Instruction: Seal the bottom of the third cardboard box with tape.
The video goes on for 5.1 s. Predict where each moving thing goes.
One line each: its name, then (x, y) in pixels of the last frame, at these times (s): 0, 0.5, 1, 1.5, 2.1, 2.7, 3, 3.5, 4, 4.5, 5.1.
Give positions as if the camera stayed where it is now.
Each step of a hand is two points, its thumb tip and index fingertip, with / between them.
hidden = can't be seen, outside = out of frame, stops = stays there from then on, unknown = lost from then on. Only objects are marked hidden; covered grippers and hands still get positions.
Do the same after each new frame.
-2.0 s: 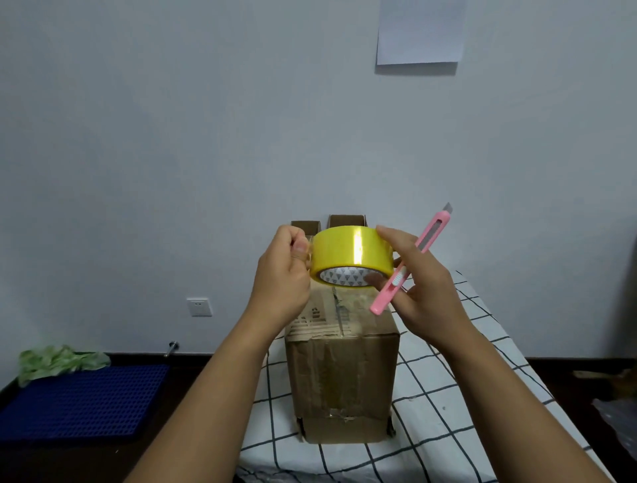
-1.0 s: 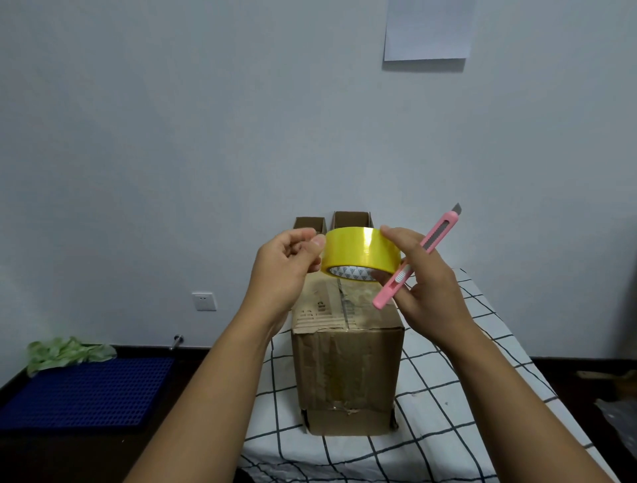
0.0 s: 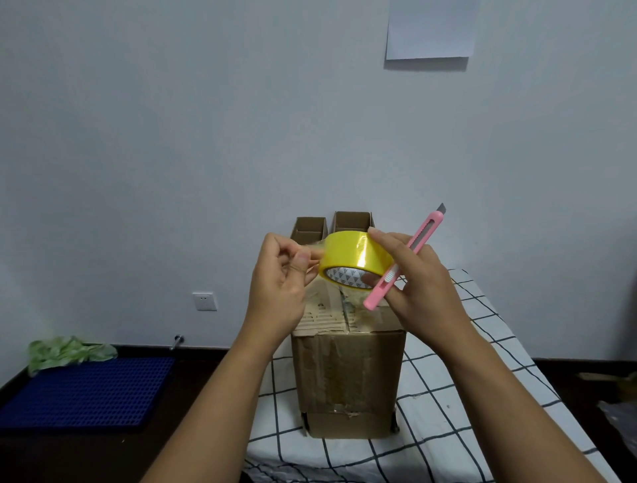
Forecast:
yellow tape roll: (355, 260) (360, 249) (369, 258) (367, 261) (415, 262) (448, 304) (450, 308) (461, 301) (460, 318) (455, 335) (441, 350)
pink utility knife: (404, 257) (416, 262) (422, 266) (419, 258) (466, 240) (474, 261) (475, 264) (489, 257) (451, 269) (447, 282) (445, 302)
left hand: (305, 249)/(303, 254) (308, 244)/(311, 239) (301, 256)/(301, 259) (284, 258)/(280, 258) (294, 258)/(294, 262) (282, 282)/(285, 287) (280, 289)/(282, 296) (287, 280)/(292, 287) (266, 297)/(267, 304) (269, 309)/(269, 316) (283, 328)/(290, 335)
right hand: (371, 283)/(370, 228) (365, 279)/(382, 238) (378, 286)/(389, 245) (374, 285)/(387, 245) (413, 251)/(431, 220) (425, 292)/(429, 260) (429, 293)/(425, 259) (451, 245)/(469, 259) (420, 285)/(437, 270) (415, 299)/(433, 285) (412, 314)/(433, 310)

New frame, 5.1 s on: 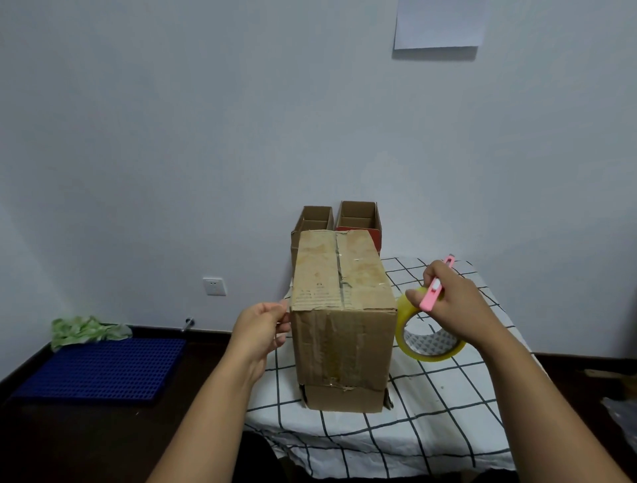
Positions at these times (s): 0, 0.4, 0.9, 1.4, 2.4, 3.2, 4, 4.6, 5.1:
yellow tape roll: (430, 326) (428, 329) (427, 326) (425, 325) (421, 339) stops
pink utility knife: (438, 283) (438, 288) (458, 295) (467, 326) (458, 353) (456, 274) (441, 286) (441, 283) (431, 281)
left hand: (284, 304)/(290, 310) (285, 312)/(281, 293) (324, 316)/(313, 292) (401, 325)/(386, 288) (399, 330)/(384, 288) (405, 338)/(383, 287) stops
right hand: (406, 293)/(426, 290) (406, 296)/(424, 292) (412, 303)/(440, 297) (433, 329)/(455, 321) (424, 345)/(449, 347) (435, 267)/(433, 276) (420, 281)/(420, 289) (424, 277)/(423, 284) (418, 271)/(415, 282)

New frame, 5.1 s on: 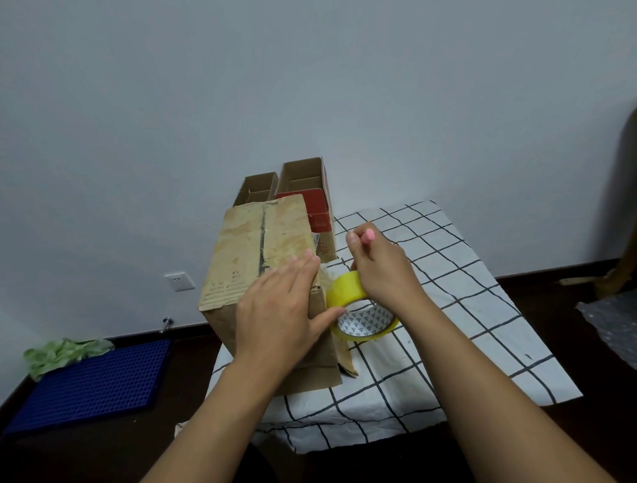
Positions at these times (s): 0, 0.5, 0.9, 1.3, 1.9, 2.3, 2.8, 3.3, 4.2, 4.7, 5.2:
yellow tape roll: (363, 306) (374, 316) (374, 305) (380, 290) (378, 283) (337, 223) (303, 236) (378, 213) (395, 224) (453, 246) (446, 330)
pink utility knife: (366, 239) (369, 250) (397, 241) (411, 231) (416, 224) (405, 164) (360, 176) (460, 171) (478, 182) (549, 217) (537, 316)
large closed cardboard box: (269, 295) (269, 295) (269, 295) (269, 295) (269, 295) (269, 295) (269, 295) (267, 298) (309, 273) (305, 270) (320, 270)
left hand: (342, 309)/(310, 257) (346, 311)/(316, 257) (341, 317)/(337, 268) (339, 307)/(326, 284) (337, 300)/(310, 246) (290, 303)/(257, 261) (284, 309)/(233, 272) (344, 275)/(281, 241) (255, 284)/(252, 240) (402, 250)/(364, 206) (337, 282)/(325, 227)
right hand: (349, 231)/(351, 243) (359, 251)/(361, 265) (377, 240)/(374, 258) (390, 221)/(383, 236) (395, 214)/(388, 228) (382, 155)/(372, 162) (324, 184)/(319, 186) (425, 163)/(421, 164) (453, 172)/(448, 171) (521, 202)/(512, 201) (515, 292)/(499, 289)

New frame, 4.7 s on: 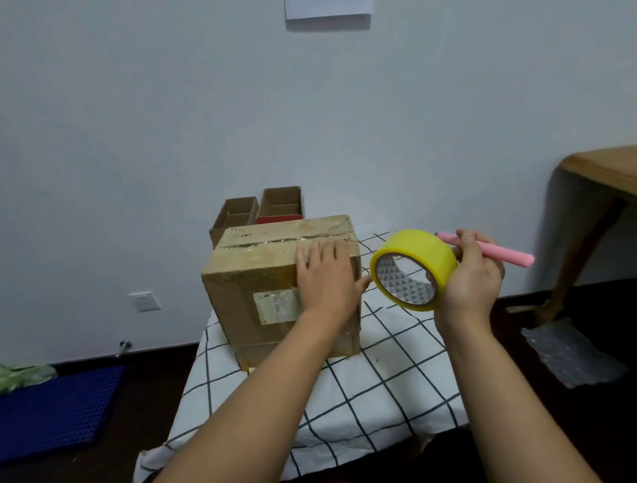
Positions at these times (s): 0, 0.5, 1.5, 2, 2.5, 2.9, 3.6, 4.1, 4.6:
yellow tape roll: (413, 270) (407, 344) (325, 299) (286, 269) (275, 248) (274, 248) (274, 244) (271, 238) (305, 241)
pink utility knife: (485, 249) (478, 330) (399, 266) (331, 237) (301, 219) (289, 224) (281, 243) (282, 223) (330, 209)
large closed cardboard box: (284, 289) (299, 289) (281, 303) stops
left hand: (371, 273)/(340, 233) (315, 299)/(306, 250) (288, 328)/(300, 275) (265, 285)/(269, 261) (258, 254)/(259, 244) (250, 244)/(256, 249) (236, 234)/(243, 241) (235, 238)/(242, 242) (220, 247)/(227, 255)
right hand: (465, 236)/(458, 235) (461, 310)/(449, 307) (375, 244)/(364, 232) (315, 218)/(310, 200) (285, 201)/(286, 184) (271, 206)/(273, 190) (291, 266)/(264, 228) (275, 250)/(261, 211) (316, 231)/(306, 199)

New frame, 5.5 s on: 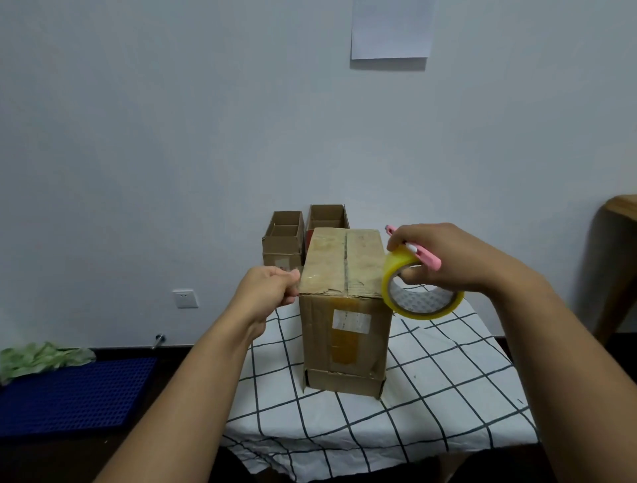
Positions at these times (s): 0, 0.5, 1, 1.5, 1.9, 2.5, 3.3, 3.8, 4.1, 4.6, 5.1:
yellow tape roll: (422, 284) (433, 299) (429, 309) (429, 321) (425, 321) (425, 318) (417, 319) (431, 324) (416, 331) stops
pink utility knife: (413, 248) (427, 262) (422, 274) (426, 288) (423, 287) (457, 295) (453, 306) (451, 301) (453, 296) (448, 274) (431, 275)
left hand: (296, 272)/(296, 288) (295, 281)/(292, 292) (295, 287)/(297, 294) (303, 282)/(299, 299) (366, 300)/(361, 263) (382, 319)/(389, 279) (386, 314)/(375, 268) (379, 318)/(389, 284) (379, 320)/(386, 285) (394, 324)/(382, 273) (394, 328)/(380, 278)
right hand: (399, 274)/(388, 250) (415, 285)/(402, 265) (411, 295)/(400, 280) (416, 310)/(400, 292) (413, 309)/(395, 291) (432, 315)/(430, 283) (428, 315)/(429, 287) (440, 319)/(424, 293) (428, 307)/(423, 281) (430, 265)/(420, 279) (411, 268)/(405, 285)

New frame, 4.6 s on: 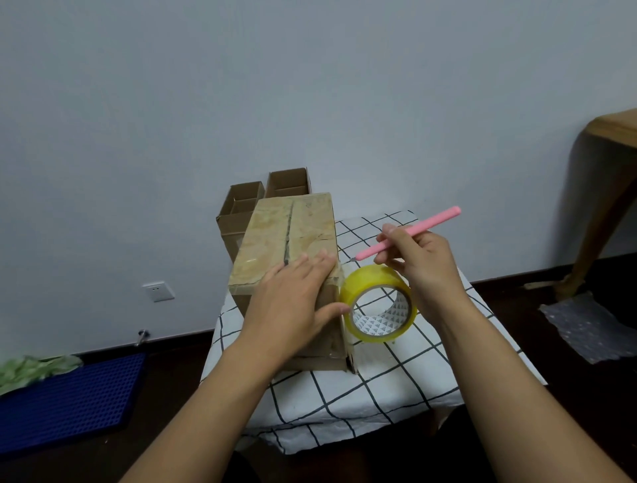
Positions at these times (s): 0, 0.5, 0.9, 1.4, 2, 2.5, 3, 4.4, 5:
yellow tape roll: (378, 304) (378, 304) (378, 304) (378, 304) (372, 304) (380, 313) (387, 313) (385, 288) (401, 287)
pink utility knife: (407, 234) (389, 237) (392, 240) (393, 238) (366, 245) (386, 253) (401, 252) (402, 225) (422, 227)
large closed cardboard box: (290, 282) (290, 282) (290, 282) (290, 282) (290, 282) (290, 282) (286, 286) (267, 265) (285, 277)
left hand: (351, 301)/(334, 243) (352, 305)/(333, 249) (347, 304)/(330, 248) (347, 302)/(331, 249) (346, 298)/(330, 244) (348, 297)/(330, 243) (353, 298)/(337, 244) (320, 271)/(313, 241) (332, 276)/(338, 247)
right hand: (386, 226)/(376, 244) (366, 232)/(361, 253) (369, 231)/(365, 250) (372, 231)/(366, 246) (364, 247)/(369, 254) (357, 272)/(378, 265) (367, 271)/(387, 258) (369, 250)/(391, 233) (394, 247)/(415, 234)

